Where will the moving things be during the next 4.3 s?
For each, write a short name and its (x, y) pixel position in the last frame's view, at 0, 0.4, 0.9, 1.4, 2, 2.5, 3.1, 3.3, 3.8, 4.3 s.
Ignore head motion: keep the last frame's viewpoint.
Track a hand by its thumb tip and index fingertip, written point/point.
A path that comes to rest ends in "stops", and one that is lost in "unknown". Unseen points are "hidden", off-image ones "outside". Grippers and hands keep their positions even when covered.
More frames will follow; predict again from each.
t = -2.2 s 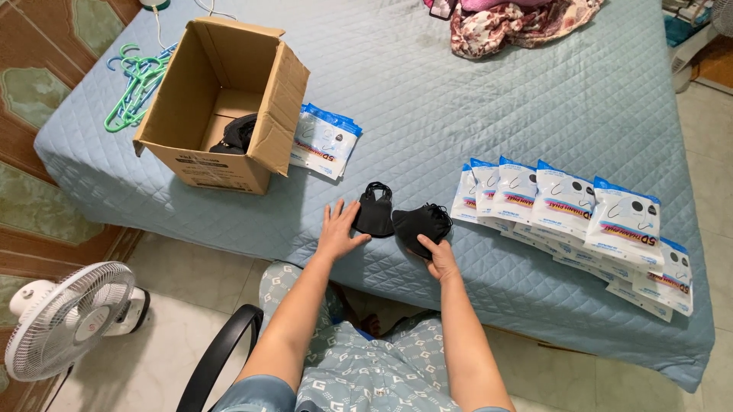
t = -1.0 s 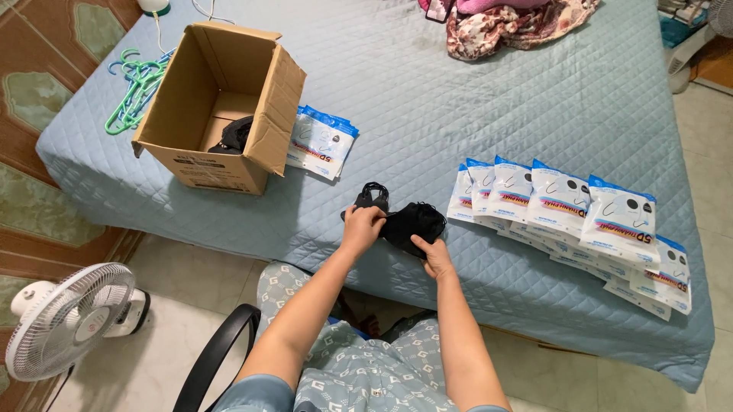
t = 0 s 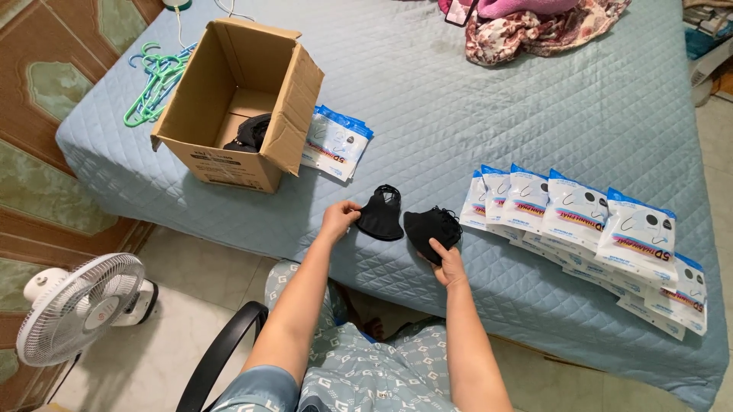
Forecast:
black face mask: hidden hidden hidden hidden hidden hidden hidden hidden (426, 235) (400, 197)
left hand: (359, 215)/(360, 208) (362, 217)/(359, 205) (376, 235)/(365, 196) (376, 235)/(370, 200) (380, 238)/(371, 202) (379, 238)/(370, 202) (398, 232)/(392, 209) (408, 238)/(403, 217) (399, 236)/(401, 227) (377, 201)/(376, 191)

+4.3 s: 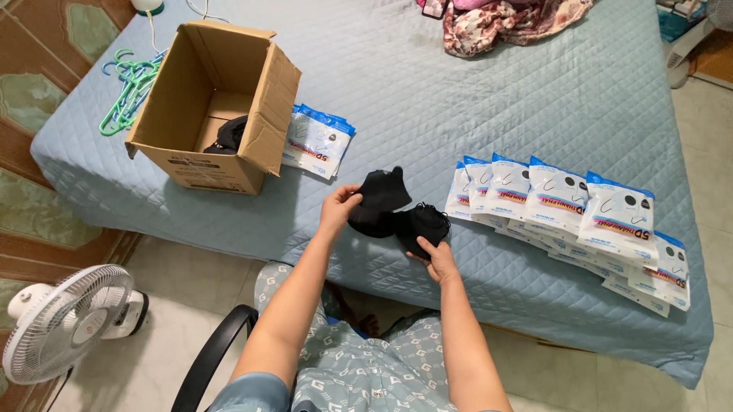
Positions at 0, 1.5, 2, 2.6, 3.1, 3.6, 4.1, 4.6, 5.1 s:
black face mask: (384, 190) (372, 209) (372, 209) (372, 209) hidden hidden hidden hidden hidden
black face mask: hidden hidden hidden (414, 227) (384, 205) (370, 211) stops
left hand: (363, 195)/(361, 186) (372, 238)/(360, 197) (390, 226)/(382, 200) (395, 227)/(394, 224) (368, 205)/(370, 197) (354, 212)/(354, 203) (352, 214)/(354, 205) (364, 239)/(355, 198) (363, 233)/(352, 196)

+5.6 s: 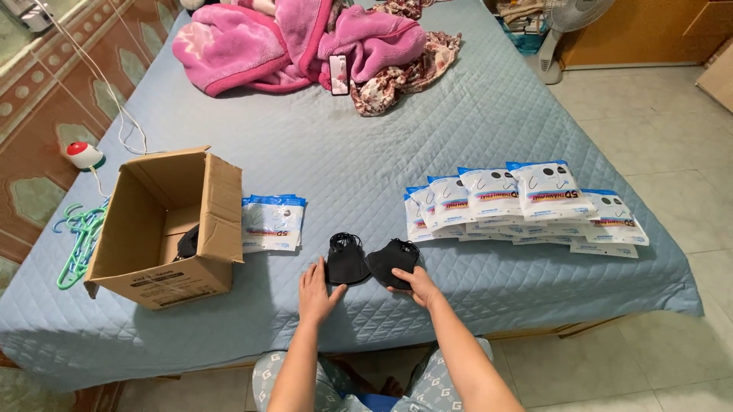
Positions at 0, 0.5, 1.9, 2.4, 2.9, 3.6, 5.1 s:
black face mask: hidden hidden hidden hidden (390, 250) (351, 237) (335, 258)
left hand: (347, 286)/(321, 256) (346, 284)/(321, 255) (349, 289)/(317, 264) (361, 266)/(343, 248) (380, 262)/(370, 245) (337, 245)/(334, 239) (351, 286)/(330, 257)

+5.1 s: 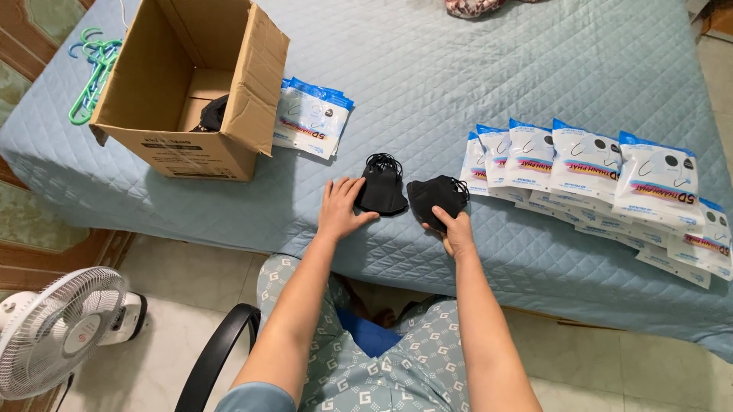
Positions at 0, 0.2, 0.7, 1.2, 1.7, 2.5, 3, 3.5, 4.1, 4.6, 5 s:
black face mask: hidden hidden hidden hidden (442, 194) (418, 183) (379, 182) stops
left hand: (378, 215)/(364, 178) (377, 215)/(364, 177) (381, 210)/(362, 173) (418, 204)/(410, 171) (417, 198)/(415, 195) (389, 174)/(394, 169) (347, 184)/(348, 176) (354, 188)/(356, 182) (381, 211)/(366, 181) (382, 215)/(365, 177) (384, 215)/(364, 175)

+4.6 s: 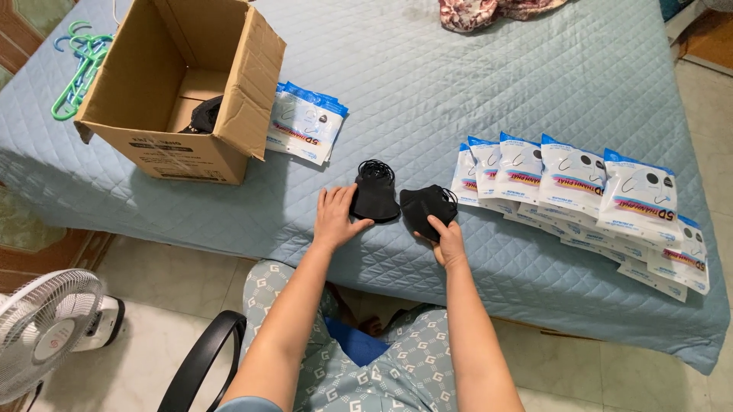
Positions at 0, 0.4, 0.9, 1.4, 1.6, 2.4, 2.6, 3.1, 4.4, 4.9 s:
black face mask: hidden hidden hidden (426, 202) (420, 205) (370, 193) stops
left hand: (373, 222)/(357, 184) (375, 223)/(356, 182) (407, 211)/(399, 180) (406, 203)/(406, 201) (396, 198)/(398, 198) (345, 194)/(347, 186) (358, 202)/(345, 178) (370, 220)/(352, 178) stops

